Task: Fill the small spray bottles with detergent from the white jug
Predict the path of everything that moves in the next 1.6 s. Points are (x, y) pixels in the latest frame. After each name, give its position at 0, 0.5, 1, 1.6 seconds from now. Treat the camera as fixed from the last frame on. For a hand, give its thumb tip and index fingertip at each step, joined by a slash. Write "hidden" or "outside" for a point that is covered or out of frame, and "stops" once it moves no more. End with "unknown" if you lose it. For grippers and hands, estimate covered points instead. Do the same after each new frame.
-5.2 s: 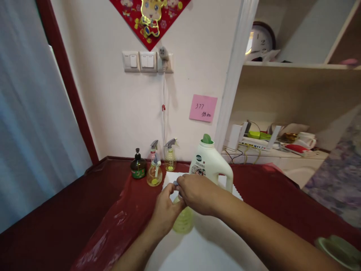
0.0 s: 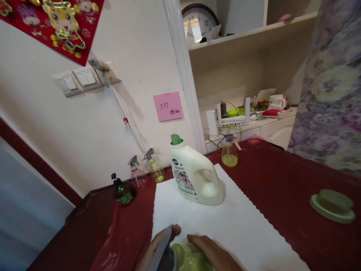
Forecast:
round yellow-green spray bottle body: (191, 258) (188, 261) (200, 253) (195, 250)
grey and pale green spray head with tube: hidden hidden (87, 263) (116, 260)
right hand: outside/(182, 238) outside/(183, 239) outside/(196, 224) outside/(195, 223)

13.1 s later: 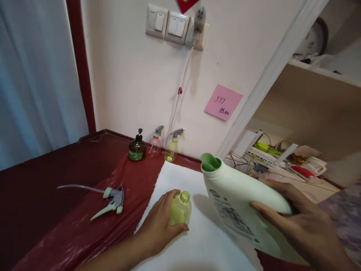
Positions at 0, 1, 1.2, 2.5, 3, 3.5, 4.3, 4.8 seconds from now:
grey and pale green spray head with tube: (115, 199) (115, 199) (115, 199) (116, 198) (128, 181) (156, 140) (181, 153) (176, 159)
white detergent jug: (245, 207) (217, 174) stops
left hand: (182, 227)/(180, 193) (180, 220)/(174, 188) (181, 223)/(174, 186) (109, 203)/(116, 196) unknown
right hand: (253, 200)/(259, 185) (239, 180)/(246, 173) (202, 207)/(206, 187) (173, 225)/(183, 193) stops

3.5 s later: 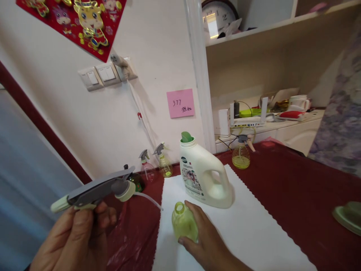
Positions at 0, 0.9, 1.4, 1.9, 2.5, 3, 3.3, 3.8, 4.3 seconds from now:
grey and pale green spray head with tube: (99, 193) (136, 184) (133, 192) (152, 195) (169, 199) (172, 202) (170, 202) (172, 201) (174, 202)
left hand: (98, 202)/(100, 202) (138, 201)/(129, 197) (137, 206)/(129, 201) unknown
right hand: (185, 242)/(185, 204) (185, 242)/(184, 203) (185, 242)/(184, 203) (185, 240)/(184, 202) (176, 205)/(168, 193) (177, 207)/(178, 208) (176, 207)/(179, 209) (175, 206)/(182, 208) (175, 206)/(183, 207)

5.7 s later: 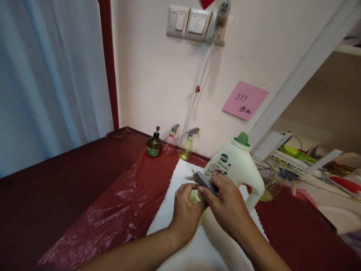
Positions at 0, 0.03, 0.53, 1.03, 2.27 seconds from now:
left hand: (208, 196)/(202, 191) (208, 196)/(203, 191) (211, 198)/(209, 185) (214, 195)/(205, 188) (180, 208)/(181, 192)
right hand: (202, 185)/(210, 194) (202, 185)/(210, 193) (202, 187)/(207, 193) (204, 185)/(204, 191) (191, 218)/(200, 192)

